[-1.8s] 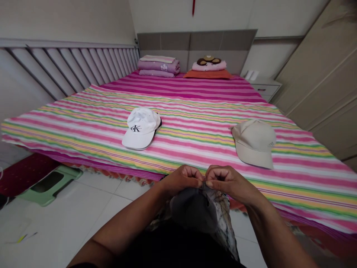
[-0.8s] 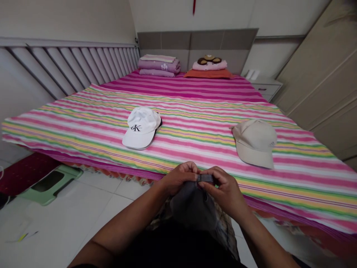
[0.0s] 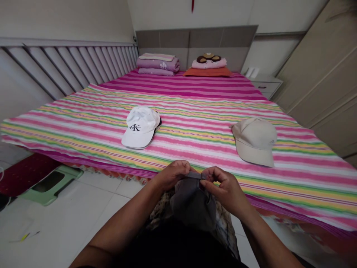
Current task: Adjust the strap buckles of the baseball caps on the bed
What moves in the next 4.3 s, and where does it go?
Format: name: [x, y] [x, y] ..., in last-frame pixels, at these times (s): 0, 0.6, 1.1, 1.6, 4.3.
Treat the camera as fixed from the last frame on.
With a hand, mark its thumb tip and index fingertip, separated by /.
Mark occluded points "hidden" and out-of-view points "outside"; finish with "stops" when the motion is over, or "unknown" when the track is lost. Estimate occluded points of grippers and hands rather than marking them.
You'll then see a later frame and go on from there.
gray baseball cap with white lettering: [194, 203] [195, 198] [205, 194] [210, 188] [221, 135]
left hand: [191, 172]/[187, 173] [192, 169]/[192, 172] [199, 166]/[197, 171] [169, 161]/[186, 180] [172, 140]/[171, 138]
right hand: [203, 180]/[204, 178] [206, 173]/[202, 181] [234, 159]/[219, 161] [228, 152]/[215, 164] [223, 162]/[225, 155]

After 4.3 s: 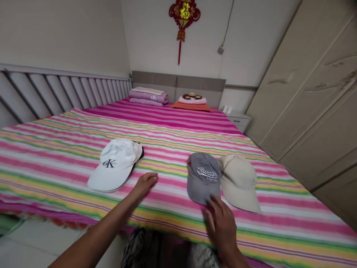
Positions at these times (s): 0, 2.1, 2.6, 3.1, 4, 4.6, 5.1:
gray baseball cap with white lettering: [204, 176] [193, 191] stops
white CK baseball cap: [115, 163] [164, 216] [151, 246] [161, 245] outside outside outside
left hand: [152, 181]/[152, 177] [126, 231]/[140, 226] unknown
right hand: [208, 211]/[209, 201] [189, 200]/[178, 197] [186, 198]/[168, 201] [194, 198]/[180, 201] [212, 267]/[204, 250] [210, 252]/[205, 254] [164, 258]/[174, 249]

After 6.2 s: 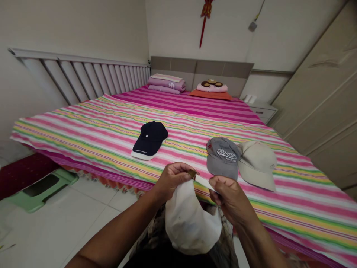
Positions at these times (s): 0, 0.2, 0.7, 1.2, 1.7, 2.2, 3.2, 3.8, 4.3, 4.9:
white CK baseball cap: [190, 220] [190, 220] [191, 225] [191, 226] [192, 226] [191, 226] [195, 228] [197, 228] [197, 227] [195, 219]
left hand: [193, 176]/[193, 171] [193, 178]/[193, 172] [197, 186]/[198, 177] [200, 191]/[200, 180] [198, 191]/[198, 181] [198, 191]/[196, 184] [187, 182]/[197, 177] [192, 187]/[191, 190] [194, 187]/[192, 190] [187, 178]/[185, 181]
right hand: [208, 179]/[214, 192] [208, 179]/[214, 194] [206, 181]/[210, 192] [205, 181]/[206, 193] [203, 184]/[204, 193] [203, 183]/[204, 193] [202, 189]/[206, 196] [208, 184]/[206, 199] [203, 187]/[208, 195] [213, 188]/[206, 198]

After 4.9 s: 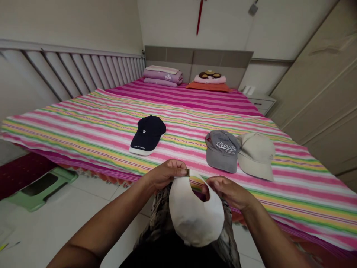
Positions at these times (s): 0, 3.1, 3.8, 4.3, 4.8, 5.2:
white CK baseball cap: [196, 212] hidden hidden [205, 187] [187, 168] [190, 142]

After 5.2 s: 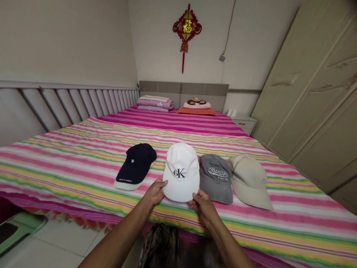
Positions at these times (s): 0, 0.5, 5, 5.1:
navy baseball cap: [137, 163] [137, 163] [184, 229] [184, 230]
left hand: [170, 182]/[172, 172] [174, 174]/[173, 169] [153, 187]/[159, 189] [149, 187]/[157, 189]
right hand: [191, 193]/[193, 193] [192, 187]/[197, 182] [210, 218]/[204, 208] [218, 224]/[203, 210]

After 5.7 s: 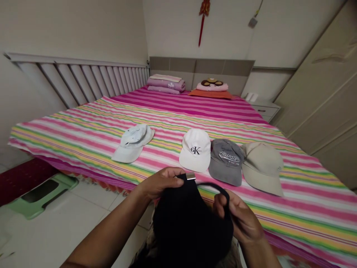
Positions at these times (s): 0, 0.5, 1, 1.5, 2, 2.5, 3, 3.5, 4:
navy baseball cap: [191, 223] [195, 226] [197, 228] [191, 226] [190, 229] [190, 231] [189, 231] [187, 229] [187, 228]
left hand: [183, 183]/[187, 181] [197, 186]/[196, 186] [203, 196]/[205, 182] [197, 181]/[200, 175] [196, 184]/[201, 178] [197, 189]/[206, 179] [197, 191]/[200, 172] [195, 188]/[195, 171] [194, 189]/[194, 170]
right hand: [230, 202]/[222, 203] [223, 181]/[216, 185] [206, 183]/[209, 192] [212, 184]/[215, 194] [209, 187]/[214, 197] [206, 188]/[210, 199] [204, 189]/[208, 197] [203, 189]/[207, 197] [201, 186]/[205, 195]

